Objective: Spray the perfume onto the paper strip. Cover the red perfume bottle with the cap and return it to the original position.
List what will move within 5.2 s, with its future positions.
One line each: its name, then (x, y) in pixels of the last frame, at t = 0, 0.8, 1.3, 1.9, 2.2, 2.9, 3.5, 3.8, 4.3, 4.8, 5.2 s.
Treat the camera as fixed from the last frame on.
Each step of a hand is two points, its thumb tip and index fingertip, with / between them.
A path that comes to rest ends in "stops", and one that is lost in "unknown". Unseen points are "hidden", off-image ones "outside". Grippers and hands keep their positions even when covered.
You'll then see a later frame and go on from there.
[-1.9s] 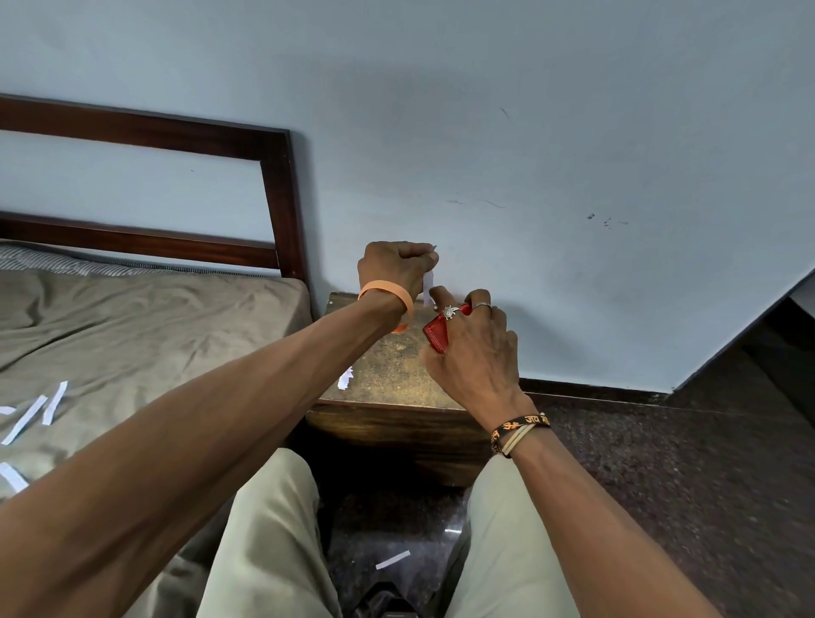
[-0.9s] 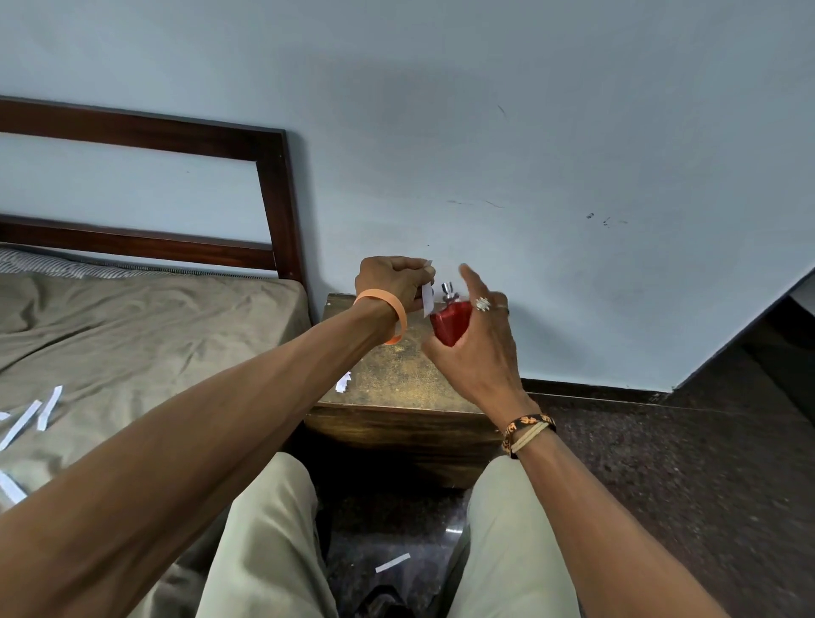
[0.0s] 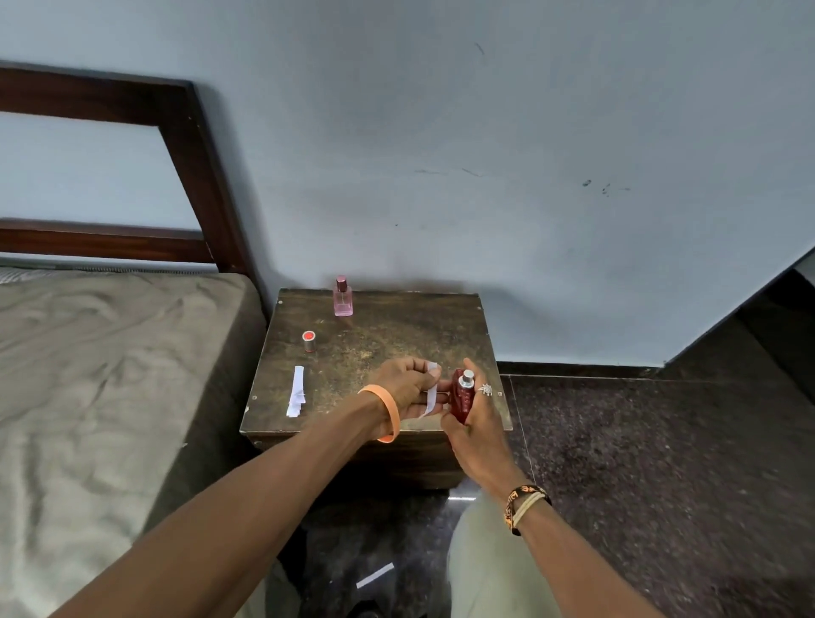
red perfume bottle: (463, 396) (479, 378) (476, 380) (474, 390) stops
silver cap with red top: (309, 340) (309, 340) (309, 340) (309, 340) (309, 340) (331, 328) (480, 315) (497, 342) (487, 360) (482, 360) (480, 367)
single white paper strip: (432, 396) (459, 382) (440, 382) (278, 339) (283, 347) (307, 334) (454, 320) (472, 348) (465, 365) (449, 368) (448, 360)
left hand: (439, 374)/(439, 374) (466, 361)/(465, 361) (448, 363)/(447, 361) (277, 330)/(280, 324) (286, 334)/(284, 332) (311, 319)/(309, 318) (462, 306)/(462, 306) (483, 334)/(482, 332) (476, 351)/(475, 350) (459, 355)/(458, 351) (455, 359)/(452, 346)
right hand: (441, 413)/(462, 361) (462, 396)/(483, 344) (455, 398)/(498, 343) (347, 338)/(345, 316) (320, 346)/(319, 331) (329, 335)/(330, 322) (482, 326)/(476, 308) (496, 349)/(492, 331) (490, 366)/(484, 353) (491, 374)/(489, 341) (464, 336)/(460, 340)

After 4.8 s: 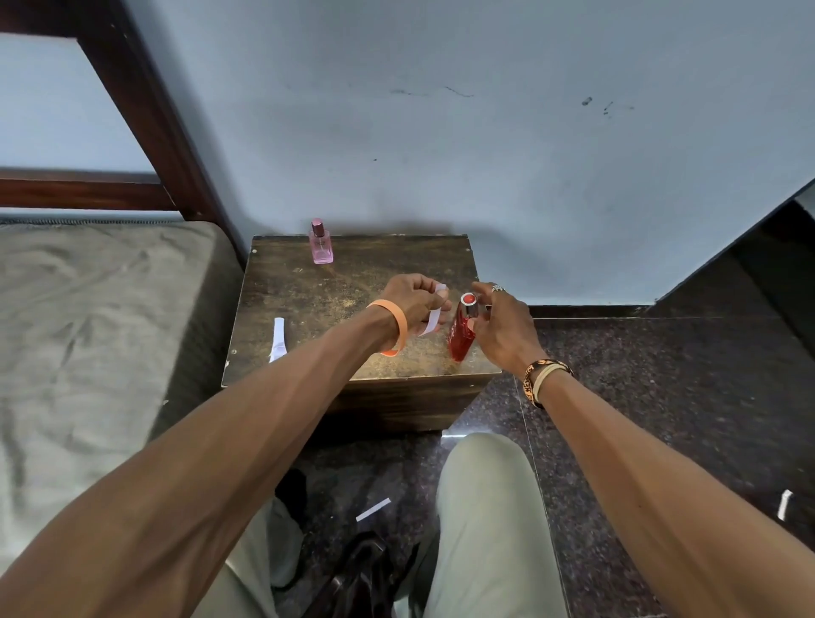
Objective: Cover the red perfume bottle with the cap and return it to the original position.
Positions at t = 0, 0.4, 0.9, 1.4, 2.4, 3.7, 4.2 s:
single white paper strip: (434, 313) (431, 304) (396, 249) (377, 268) (378, 299) (399, 277) (376, 335)
left hand: (444, 299)/(443, 295) (439, 303)/(435, 289) (349, 240)/(351, 265) (317, 266)/(319, 279) (326, 280)/(327, 286) (327, 290)/(327, 293) (326, 290)/(327, 293)
right hand: (478, 317)/(476, 283) (447, 278)/(444, 282) (425, 237)/(422, 246) (398, 260)/(399, 268) (403, 278)/(397, 288) (387, 299)/(378, 299) (390, 307)/(390, 312)

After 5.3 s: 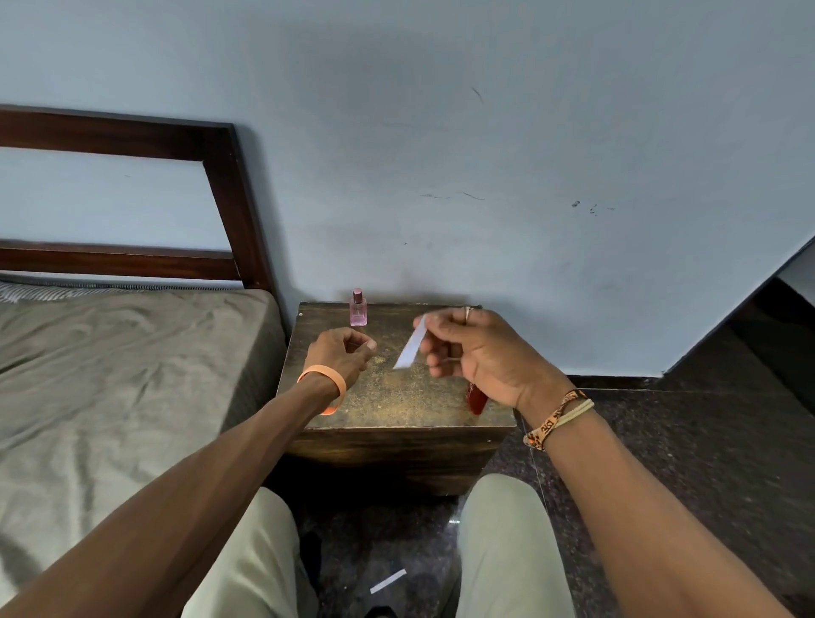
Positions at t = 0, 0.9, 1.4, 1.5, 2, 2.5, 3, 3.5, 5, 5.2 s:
single white paper strip: (411, 345) (431, 331) (428, 358) (430, 349) (441, 334) (436, 346) stops
left hand: (372, 343)/(371, 346) (376, 347)/(374, 348) (430, 341)/(425, 337) (431, 338)/(424, 330) (440, 326)/(435, 320) (436, 334)/(433, 330) (437, 341)/(434, 335) (429, 336)/(428, 329) (492, 399)/(490, 361) (491, 399)/(490, 363)
right hand: (429, 326)/(415, 330) (429, 329)/(423, 333) (431, 328)/(430, 340) (430, 324)/(428, 333) (439, 318)/(441, 318) (437, 330)/(438, 333) (436, 333)/(436, 332) (462, 317)/(460, 323) (487, 369)/(485, 365) (486, 367)/(484, 366)

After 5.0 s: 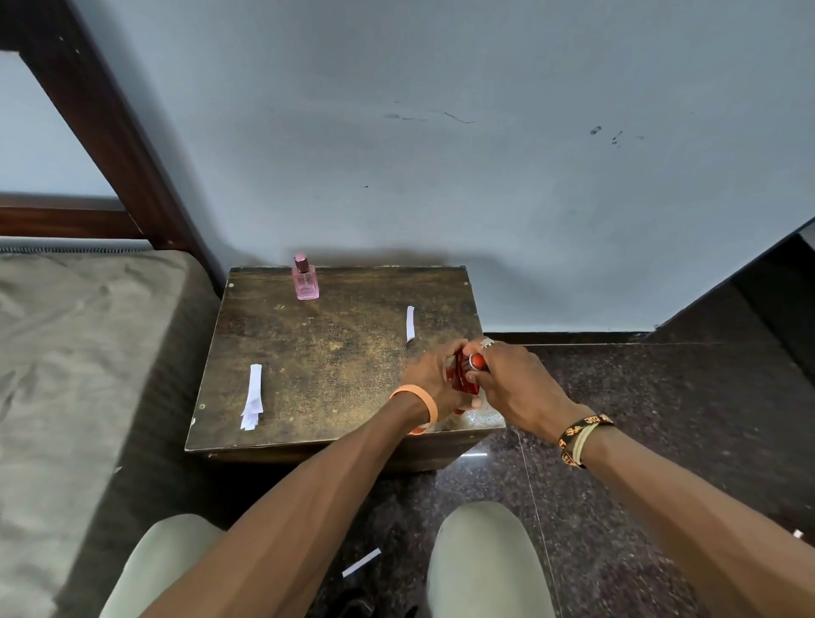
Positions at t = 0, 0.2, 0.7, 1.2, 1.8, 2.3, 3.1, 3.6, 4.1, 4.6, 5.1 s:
right hand: (472, 371)/(469, 363) (471, 368)/(468, 365) (466, 365)/(477, 352) (453, 360)/(478, 356) (451, 361)/(475, 355) (446, 348)/(472, 346) (446, 346)/(472, 350) (447, 346)/(476, 354) (445, 346)/(472, 346) (457, 353)/(472, 348) (456, 342)/(467, 344)

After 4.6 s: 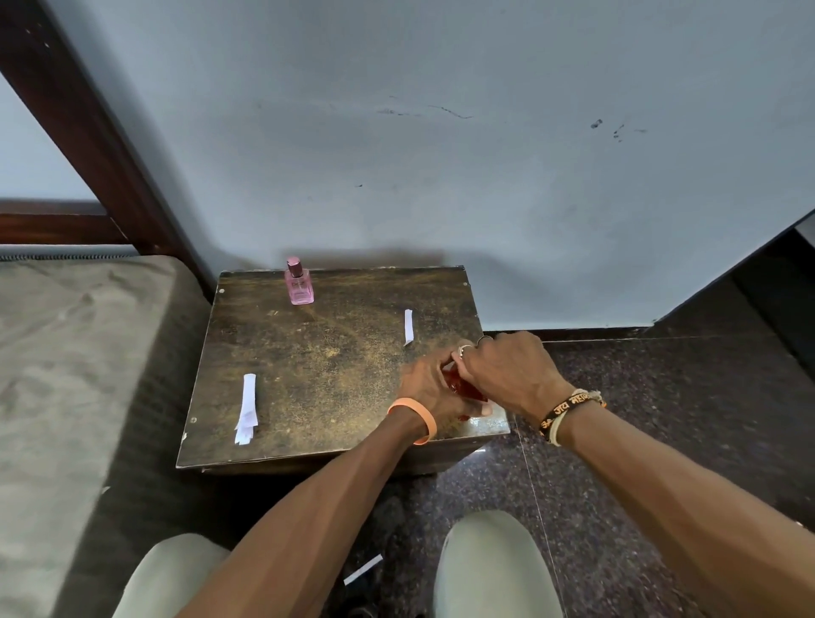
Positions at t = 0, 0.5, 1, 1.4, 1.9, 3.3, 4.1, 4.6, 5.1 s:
red perfume bottle: (462, 382) (456, 382) (456, 383) (452, 383) (457, 375) (451, 293) (416, 274) (412, 288) (411, 298)
silver cap with red top: hidden hidden hidden hidden (472, 368) (462, 242) (420, 237) (416, 256) (417, 268)
left hand: (489, 412)/(474, 366) (486, 414)/(470, 366) (491, 414)/(475, 352) (482, 415)/(473, 355) (472, 400)/(461, 355) (422, 288)/(424, 257) (378, 297)/(388, 254) (382, 308)/(394, 271) (385, 311)/(394, 277)
right hand: (460, 359)/(475, 354) (458, 348)/(470, 350) (457, 347)/(479, 365) (469, 346)/(483, 368) (447, 381)/(471, 381) (467, 293)/(472, 249) (427, 275)/(434, 247) (418, 288)/(426, 266) (417, 296)/(423, 275)

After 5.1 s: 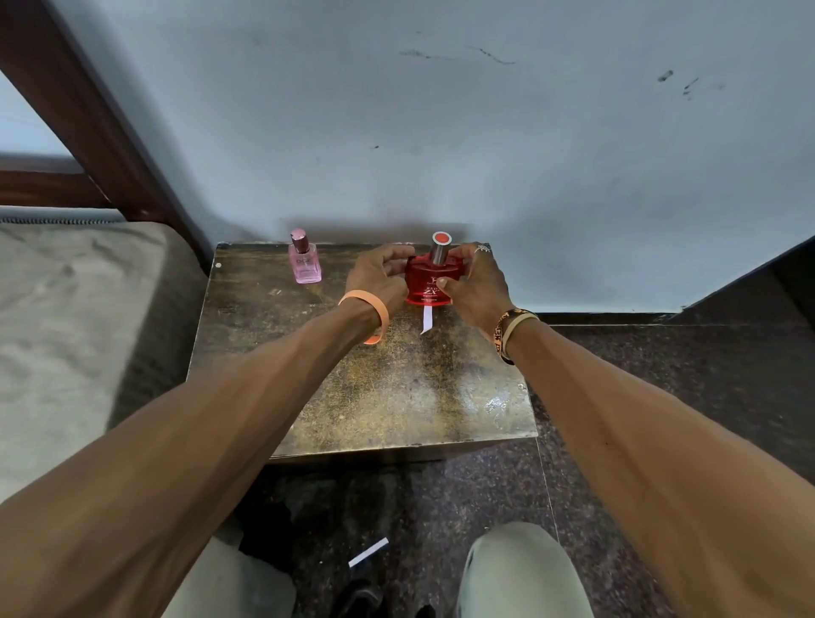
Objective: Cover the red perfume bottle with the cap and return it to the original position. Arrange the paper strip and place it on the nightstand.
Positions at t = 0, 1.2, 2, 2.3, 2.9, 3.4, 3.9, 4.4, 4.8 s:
stack of white paper strips: (246, 403) (246, 403) (246, 403) (246, 403) (246, 403) (246, 403) (257, 407) (243, 398) (245, 446)
left hand: (403, 296)/(414, 256) (385, 298)/(395, 263) (284, 432)/(301, 375) (126, 468)/(156, 391) (179, 433)/(178, 428) (214, 384)/(223, 370) (252, 381)/(250, 373) (228, 370)/(236, 361) (224, 381)/(226, 376)
right hand: (440, 279)/(447, 254) (467, 287)/(486, 249) (434, 420)/(447, 361) (350, 462)/(370, 366) (218, 456)/(208, 444) (267, 389)/(259, 383) (263, 401)/(252, 386) (250, 413)/(249, 399) (210, 431)/(248, 429)

